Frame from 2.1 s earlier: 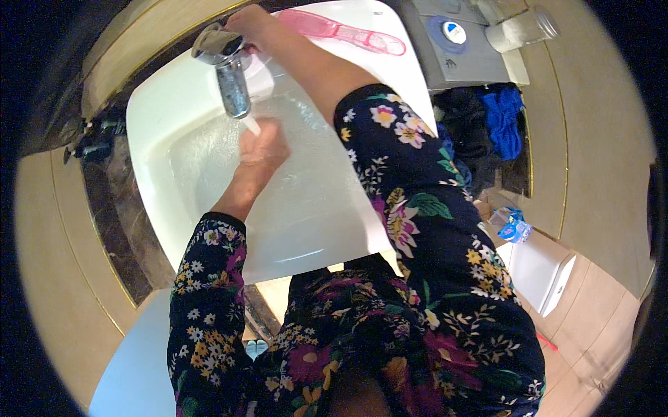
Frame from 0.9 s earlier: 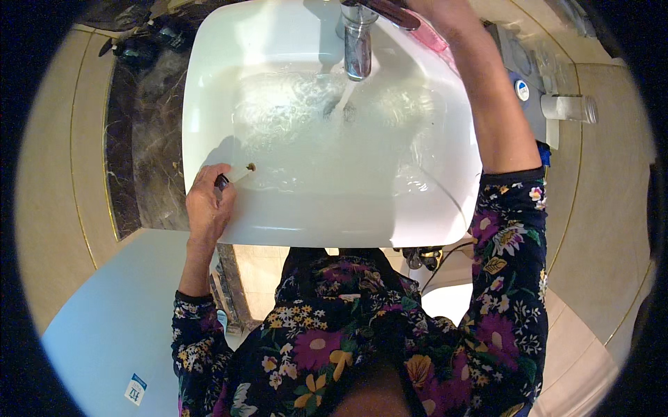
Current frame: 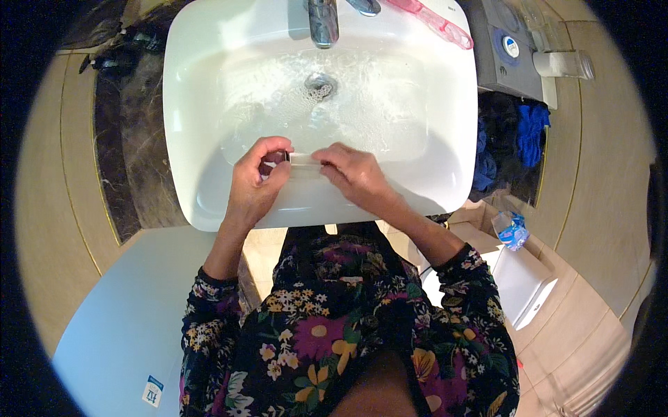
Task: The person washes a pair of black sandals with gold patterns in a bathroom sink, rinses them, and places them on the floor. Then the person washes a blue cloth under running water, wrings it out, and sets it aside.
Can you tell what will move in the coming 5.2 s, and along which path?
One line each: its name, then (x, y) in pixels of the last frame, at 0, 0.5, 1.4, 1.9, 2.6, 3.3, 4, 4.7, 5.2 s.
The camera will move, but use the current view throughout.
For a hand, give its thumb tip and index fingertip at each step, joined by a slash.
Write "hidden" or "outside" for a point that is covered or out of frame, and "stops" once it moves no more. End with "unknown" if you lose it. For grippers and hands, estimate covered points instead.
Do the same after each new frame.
chrome and white drain stopper: (297, 160) (325, 168) (210, 6) stops
left hand: (287, 164)/(289, 144) (313, 185)/(315, 158) (211, 21)/(198, 5) (242, 63)/(220, 35) (260, 61)/(255, 39) (208, 174)/(189, 146) (219, 173)/(197, 147) (227, 179)/(200, 150) (225, 175)/(200, 151)
right hand: (325, 172)/(318, 155) (354, 164)/(350, 151) (423, 172)/(425, 164) (425, 171)/(425, 164) (420, 168)/(420, 162) (384, 151)/(390, 130) (332, 162)/(324, 141) (247, 123)/(247, 90) (401, 168)/(396, 149)

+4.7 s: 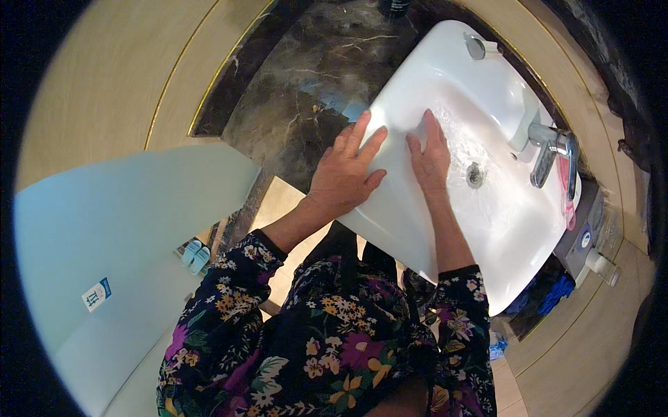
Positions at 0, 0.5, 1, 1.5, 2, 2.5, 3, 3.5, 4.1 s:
chrome faucet lever: (569, 162) (569, 162) (569, 162) (569, 162) (569, 162) (569, 162) (569, 162) (580, 153) (580, 162)
left hand: (377, 172)/(383, 132) (381, 169)/(383, 133) (363, 124)/(355, 83) (354, 102)/(357, 81) (298, 122)/(278, 100) (329, 120)/(327, 96) (317, 127)/(317, 105) (339, 120)/(341, 99) (365, 125)/(368, 104)
right hand: (412, 138)/(433, 115) (473, 256)/(478, 241) (476, 253)/(480, 246) (484, 259)/(487, 251) (486, 265)/(486, 258) (486, 252)/(488, 246) (559, 197)/(579, 187) (579, 173)/(591, 159) (518, 149)/(508, 134)

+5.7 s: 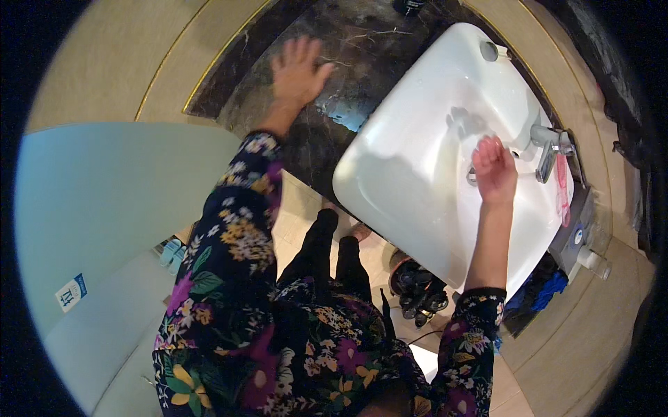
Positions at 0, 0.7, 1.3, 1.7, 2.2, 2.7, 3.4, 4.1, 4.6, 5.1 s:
left hand: (327, 65)/(315, 41) (396, 59)/(400, 38) (282, 113)/(267, 88) (340, 142)/(340, 117) (249, 155)/(229, 134) (381, 107)/(386, 85) (341, 62)/(320, 41) (359, 32)/(352, 13) (256, 148)/(238, 126) (387, 70)/(388, 48)
right hand: (506, 150)/(496, 140) (486, 170)/(473, 164) (533, 170)/(530, 163) (380, 102)/(353, 103) (509, 188)/(502, 181) (509, 148)/(502, 140) (459, 234)/(462, 224) (449, 247)/(453, 238) (447, 238)/(451, 233) (447, 244)/(451, 238)

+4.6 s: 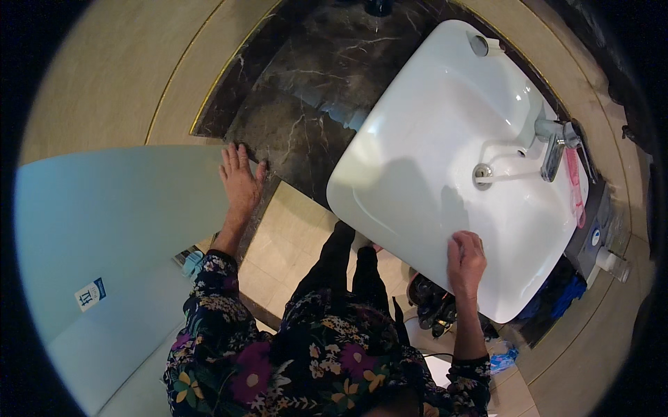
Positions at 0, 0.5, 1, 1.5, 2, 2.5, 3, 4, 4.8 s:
chrome and white drain stopper: (483, 46) (483, 46) (483, 46) (483, 46) (483, 46) (483, 46) (482, 78) (485, 178) (483, 175)
left hand: (261, 161)/(242, 140) (382, 74)/(382, 51) (329, 46)/(319, 26) (270, 163)/(255, 140) (347, 157)/(346, 124) (307, 113)/(281, 99) (307, 113)/(280, 98) (304, 108)/(277, 95) unknown
right hand: (454, 243)/(458, 238) (454, 249)/(458, 242) (457, 252)/(460, 247) (453, 247)/(457, 241) (460, 245)/(465, 242) (491, 104)/(502, 91) (478, 89)/(485, 86) (487, 184)/(487, 184) (524, 199)/(520, 198)

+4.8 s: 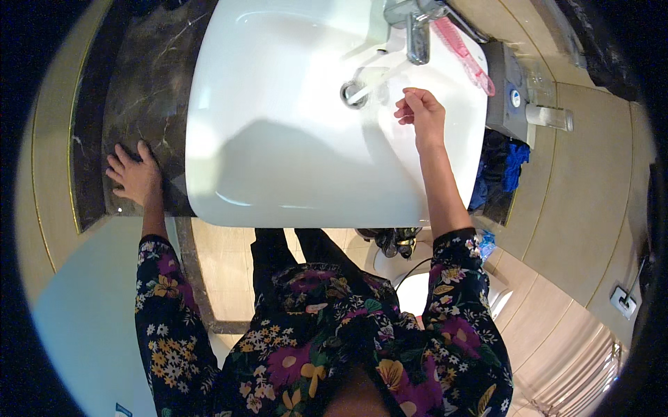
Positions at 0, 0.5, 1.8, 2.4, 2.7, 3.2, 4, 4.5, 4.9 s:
right hand: (408, 93)/(403, 94) (349, 165)/(347, 149) (389, 164)/(392, 155) (387, 168)/(389, 159) (386, 168)/(389, 159) (383, 169)/(386, 162) (388, 169)/(389, 162) (392, 167)/(394, 159) (396, 166)/(397, 159)

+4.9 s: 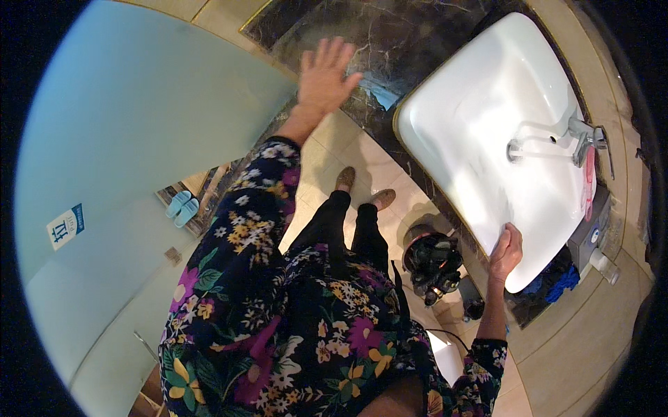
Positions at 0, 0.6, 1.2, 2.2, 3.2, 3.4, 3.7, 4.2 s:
black comb: hidden hidden hidden hidden (425, 65) (413, 46) (417, 39) outside
left hand: (355, 75)/(345, 46) (326, 55)/(311, 32) (380, 85)/(378, 54) (453, 31)/(455, 8) (404, 71)/(405, 50) (386, 44)/(381, 29) (386, 44)/(383, 35) (358, 3)/outside
right hand: (508, 230)/(508, 225) (507, 233)/(506, 226) (501, 239)/(503, 232) (496, 241)/(499, 234) (500, 233)/(500, 229) stops

